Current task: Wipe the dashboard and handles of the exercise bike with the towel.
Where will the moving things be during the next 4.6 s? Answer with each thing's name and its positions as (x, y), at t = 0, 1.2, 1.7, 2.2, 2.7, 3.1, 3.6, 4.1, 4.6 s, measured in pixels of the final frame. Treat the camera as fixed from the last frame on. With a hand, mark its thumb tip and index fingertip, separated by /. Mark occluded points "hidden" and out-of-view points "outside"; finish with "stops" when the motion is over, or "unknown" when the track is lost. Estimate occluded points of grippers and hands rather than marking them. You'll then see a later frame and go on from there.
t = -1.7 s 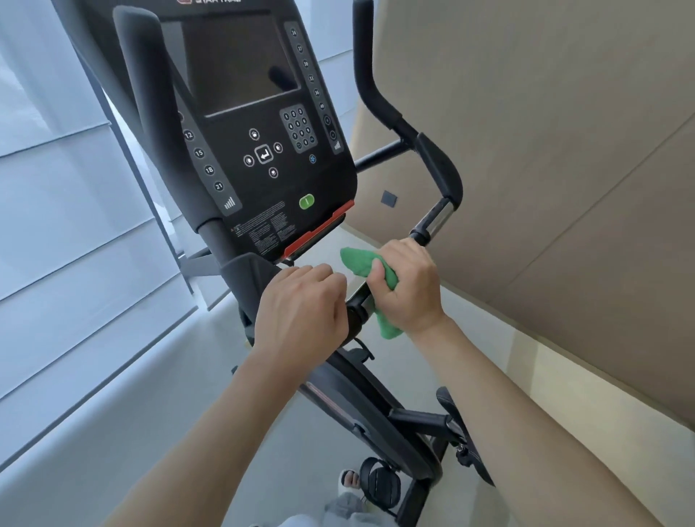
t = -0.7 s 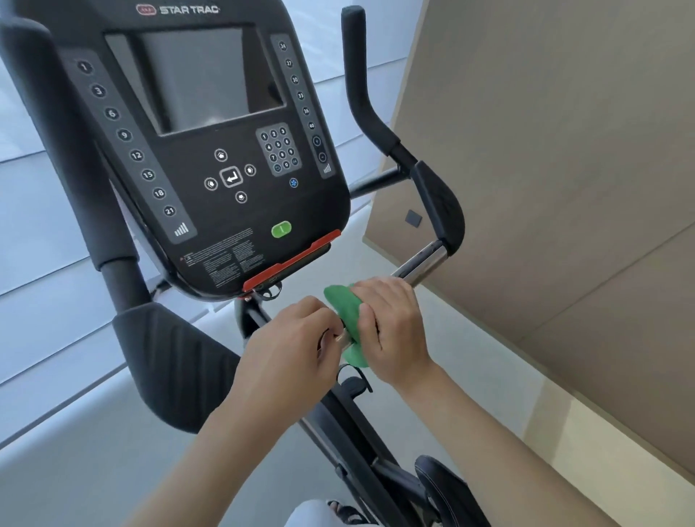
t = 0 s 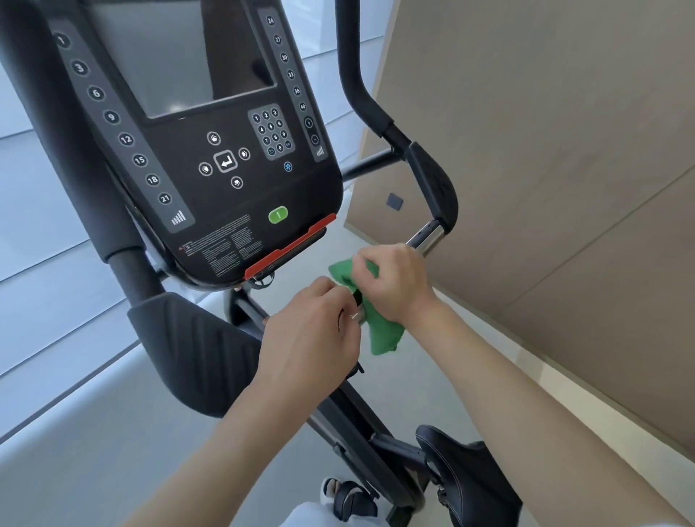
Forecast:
green towel: (371, 304) (406, 264) (366, 301) (386, 296) (367, 304) (387, 307) (356, 323) (368, 302) (319, 353)
left hand: (347, 311)/(352, 314) (340, 310)/(349, 307) (340, 310)/(347, 315) (344, 314)/(352, 317) (349, 314)/(355, 320) (341, 315)/(353, 315) (245, 313)/(270, 316) (265, 338)/(281, 351) (259, 346)/(270, 343)
right hand: (357, 257)/(378, 280) (421, 203)/(440, 239) (361, 278)/(364, 284) (355, 235)/(381, 258) (360, 274)/(366, 282) (347, 266)/(377, 280) (281, 340)/(301, 344) (352, 277)/(361, 290) (288, 334)/(305, 343)

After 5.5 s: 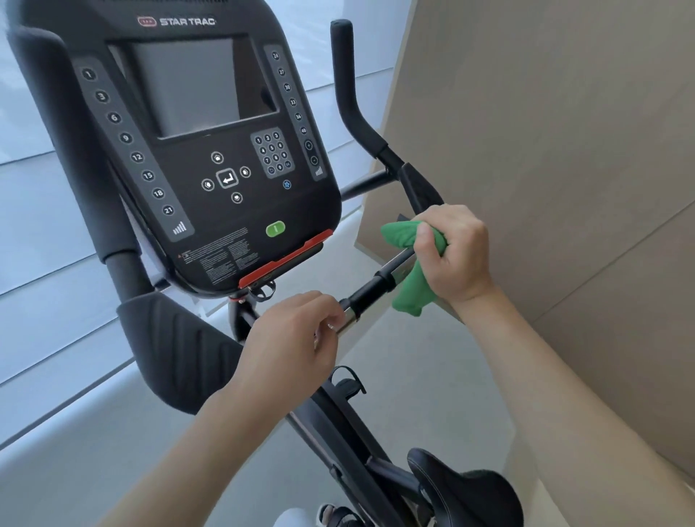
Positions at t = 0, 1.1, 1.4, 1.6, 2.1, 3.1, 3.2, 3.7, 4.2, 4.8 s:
green towel: (416, 263) (408, 268) (377, 292) (377, 288) (370, 291) (384, 284) (395, 281) (384, 276) (404, 268) (346, 320)
left hand: (320, 328)/(341, 324) (363, 302)/(363, 294) (355, 300)/(353, 296) (353, 301)/(352, 295) (354, 304)/(353, 298) (347, 318)/(333, 316) (346, 319)/(330, 318) (348, 324)/(336, 317) (348, 329)/(339, 318) (333, 353)/(334, 328)
right hand: (429, 218)/(419, 234) (406, 237)/(404, 247) (368, 266)/(377, 277) (369, 270)/(373, 276) (349, 273)/(370, 291) (373, 260)/(382, 269) (378, 249)/(397, 263) (387, 267)/(382, 261) (403, 240)/(403, 250) (337, 305)/(342, 301)

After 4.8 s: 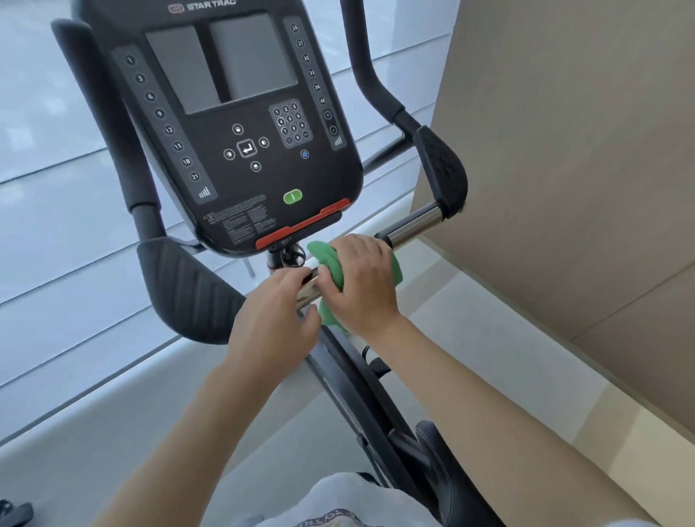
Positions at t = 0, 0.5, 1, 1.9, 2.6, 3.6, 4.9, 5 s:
green towel: (336, 277) (258, 330) outside outside outside outside (601, 196) (576, 177)
left hand: (315, 303)/(318, 280) (168, 405)/(182, 396) outside/(264, 522) outside outside outside (592, 230)/(601, 199) (563, 210)/(571, 178)
right hand: (326, 261)/(334, 259) (258, 291)/(262, 297) (310, 468)/(306, 464) outside outside outside (600, 175)/(605, 162) (580, 156)/(581, 143)

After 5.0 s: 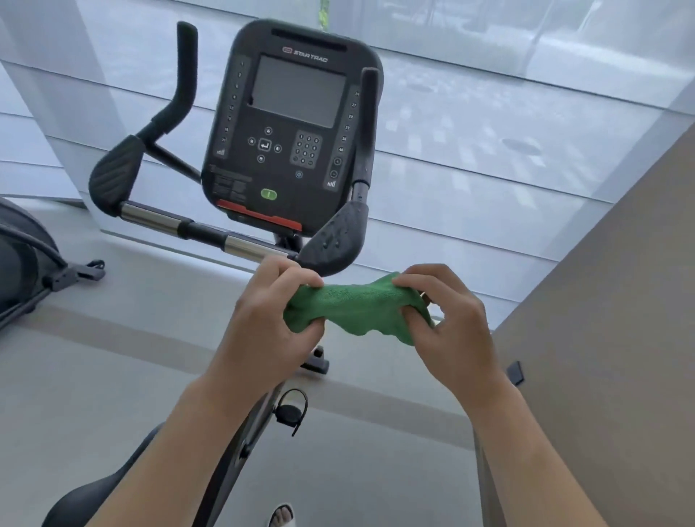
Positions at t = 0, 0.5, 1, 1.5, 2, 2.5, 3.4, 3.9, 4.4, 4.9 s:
green towel: (359, 308) (346, 224) (349, 231) (349, 234) (352, 227) (330, 229) (322, 222) (316, 238) (336, 225) (321, 239)
left hand: (314, 319)/(319, 285) (313, 226)/(320, 209) (322, 240)/(326, 235) (324, 246)/(328, 231) (321, 239)/(329, 237) (285, 228)/(291, 229) (287, 221)/(277, 241) (279, 221)/(268, 244) (276, 221)/(268, 245) (272, 218)/(265, 245)
right hand: (415, 311)/(398, 286) (384, 224)/(370, 203) (359, 222)/(360, 217) (354, 223)/(358, 218) (364, 202)/(362, 202) (312, 257)/(315, 235) (319, 231)/(333, 226) (313, 250)/(329, 249) (323, 200)/(340, 202) (319, 246)/(334, 248)

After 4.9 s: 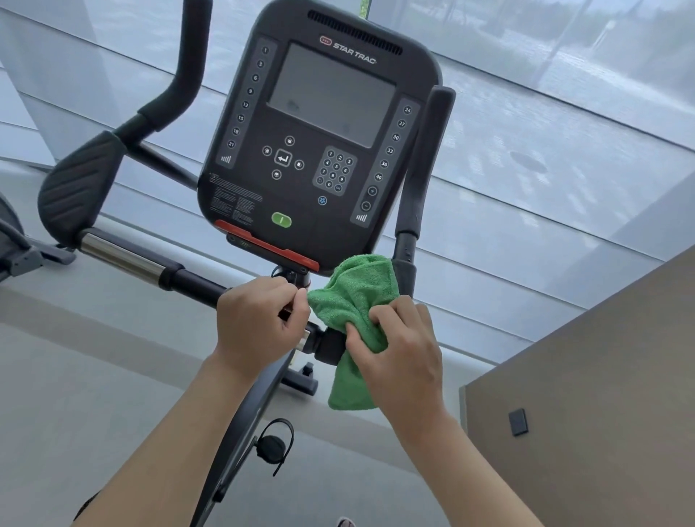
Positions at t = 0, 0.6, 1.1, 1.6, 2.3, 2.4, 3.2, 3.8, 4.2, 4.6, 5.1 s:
green towel: (356, 315) (372, 304) (349, 331) (353, 322) (355, 318) (358, 313) (360, 311) (420, 308) (393, 273) (403, 285) (407, 282)
left hand: (293, 280)/(279, 314) (293, 280)/(281, 315) (289, 277)/(278, 309) (287, 280)/(278, 311) (290, 280)/(278, 314) (290, 280)/(278, 313) (289, 281)/(277, 314) (299, 277)/(298, 304) (361, 251)/(371, 261) (370, 275)/(375, 278) (372, 277)/(374, 279)
right hand: (353, 326)/(373, 331) (358, 263)/(380, 271) (337, 301)/(363, 315) (347, 279)/(350, 255) (361, 274)/(373, 274) (363, 263)/(373, 262) (371, 268)/(378, 258) (442, 288)/(431, 276) (406, 255)/(392, 245) (394, 250)/(383, 252) (391, 231)/(406, 245)

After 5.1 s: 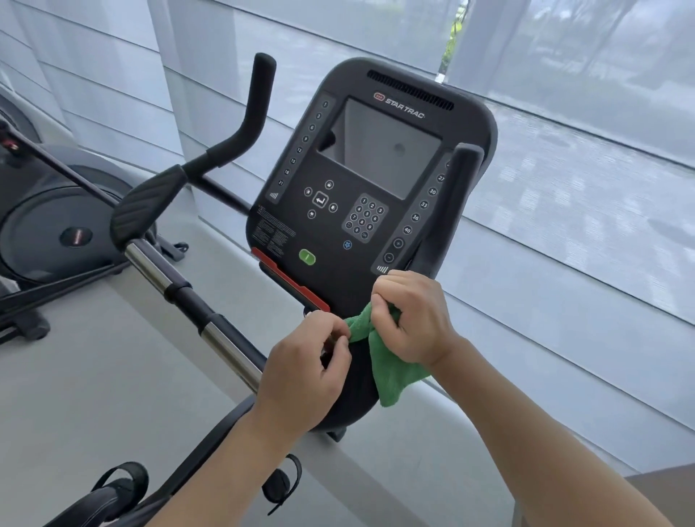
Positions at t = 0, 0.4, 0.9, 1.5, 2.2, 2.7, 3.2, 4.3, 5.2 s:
green towel: (386, 352) (408, 310) (403, 310) (417, 325) (409, 315) (389, 294) (398, 317) (414, 324) (403, 337)
left hand: (341, 337)/(346, 339) (347, 339)/(358, 340) (351, 332)/(362, 330) (356, 330)/(356, 339) (355, 329)/(354, 344) (357, 329)/(349, 349) (355, 333)/(352, 348) (362, 330)/(360, 346) (358, 331)/(354, 352)
right hand: (380, 291)/(394, 309) (443, 267)/(434, 281) (407, 277)/(398, 277) (384, 274)/(407, 290) (403, 269)/(403, 281) (380, 316)/(379, 316) (377, 275)/(400, 289) (369, 274)/(403, 278) (359, 296)/(396, 308)

